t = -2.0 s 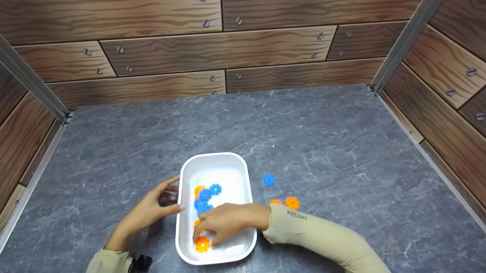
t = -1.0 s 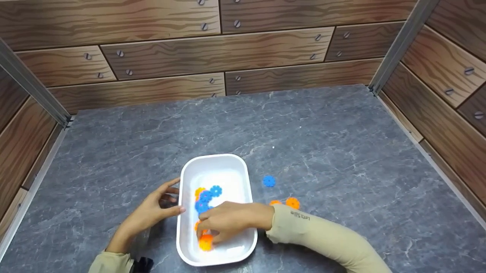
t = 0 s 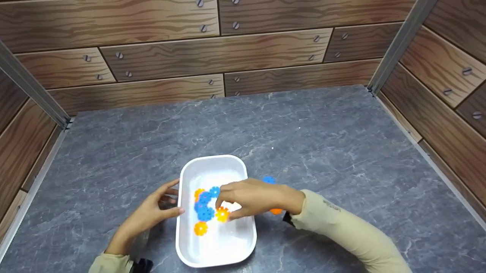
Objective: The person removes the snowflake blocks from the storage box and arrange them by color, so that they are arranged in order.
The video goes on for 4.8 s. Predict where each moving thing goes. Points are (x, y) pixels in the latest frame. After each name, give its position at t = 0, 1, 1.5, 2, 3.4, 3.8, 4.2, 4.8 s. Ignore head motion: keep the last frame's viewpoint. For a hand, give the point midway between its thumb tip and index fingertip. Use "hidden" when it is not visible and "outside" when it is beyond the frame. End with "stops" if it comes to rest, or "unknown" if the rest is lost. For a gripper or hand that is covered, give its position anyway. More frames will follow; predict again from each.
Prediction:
orange snowflake block: (222, 215) (264, 196) (290, 196) (301, 200) (310, 202) stops
right hand: (230, 216) (270, 199) (295, 199) (306, 203) (318, 198) (317, 194) (306, 189) (286, 191)

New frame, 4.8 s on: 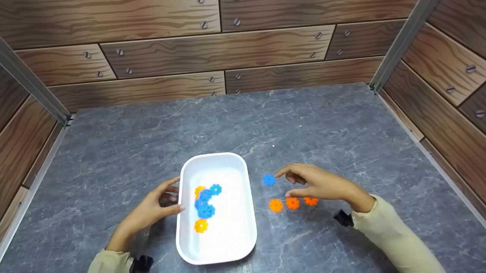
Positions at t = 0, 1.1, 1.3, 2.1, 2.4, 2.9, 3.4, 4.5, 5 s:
blue snowflake block: (206, 211) (206, 211) (206, 211) (206, 211) (206, 211) (205, 211) (205, 210) (215, 194) (242, 175)
right hand: (286, 189) (231, 202) (222, 206) (214, 212) (213, 213) (213, 215) (213, 215) (222, 198) (247, 180)

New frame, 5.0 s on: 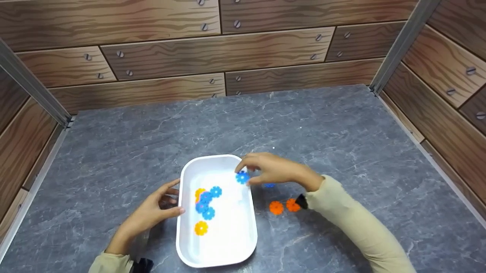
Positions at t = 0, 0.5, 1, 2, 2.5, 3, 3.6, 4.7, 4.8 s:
blue snowflake block: (242, 177) (261, 174) (274, 177) (285, 180) stops
right hand: (247, 182) (266, 178) (278, 181) (289, 183) (289, 180) (288, 175) (284, 171) (242, 174) (237, 176)

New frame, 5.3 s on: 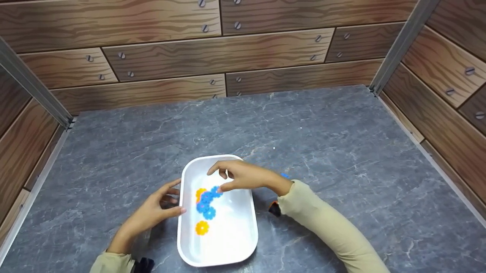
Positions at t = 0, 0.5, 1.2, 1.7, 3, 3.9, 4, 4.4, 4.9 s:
blue snowflake block: (207, 197) (207, 197) (207, 197) (207, 196) (221, 181) (267, 165) (272, 165) (286, 167) (296, 175)
right hand: (221, 185) (215, 192) (216, 200) (216, 200) (228, 187) (272, 170) (276, 171) (290, 172) (300, 178)

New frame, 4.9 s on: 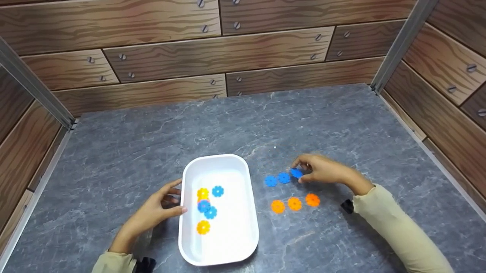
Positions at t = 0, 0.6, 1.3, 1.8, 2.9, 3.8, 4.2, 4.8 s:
right hand: (301, 178) (306, 180) (308, 180) (306, 175) (279, 172) (237, 189) (225, 200) (214, 215)

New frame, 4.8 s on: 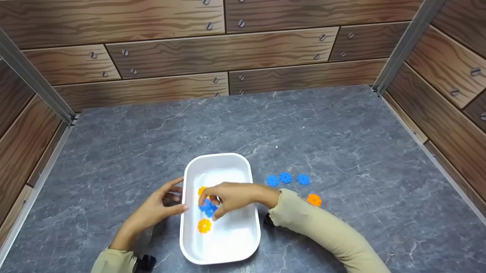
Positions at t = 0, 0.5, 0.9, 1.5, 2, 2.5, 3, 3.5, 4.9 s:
orange snowflake block: (204, 225) (204, 225) (204, 225) (204, 225) (205, 228) (206, 229) (206, 229) (207, 230) (217, 204)
right hand: (215, 213) (215, 219) (215, 222) (216, 225) (215, 227) (215, 228) (216, 229) (216, 232) (226, 206)

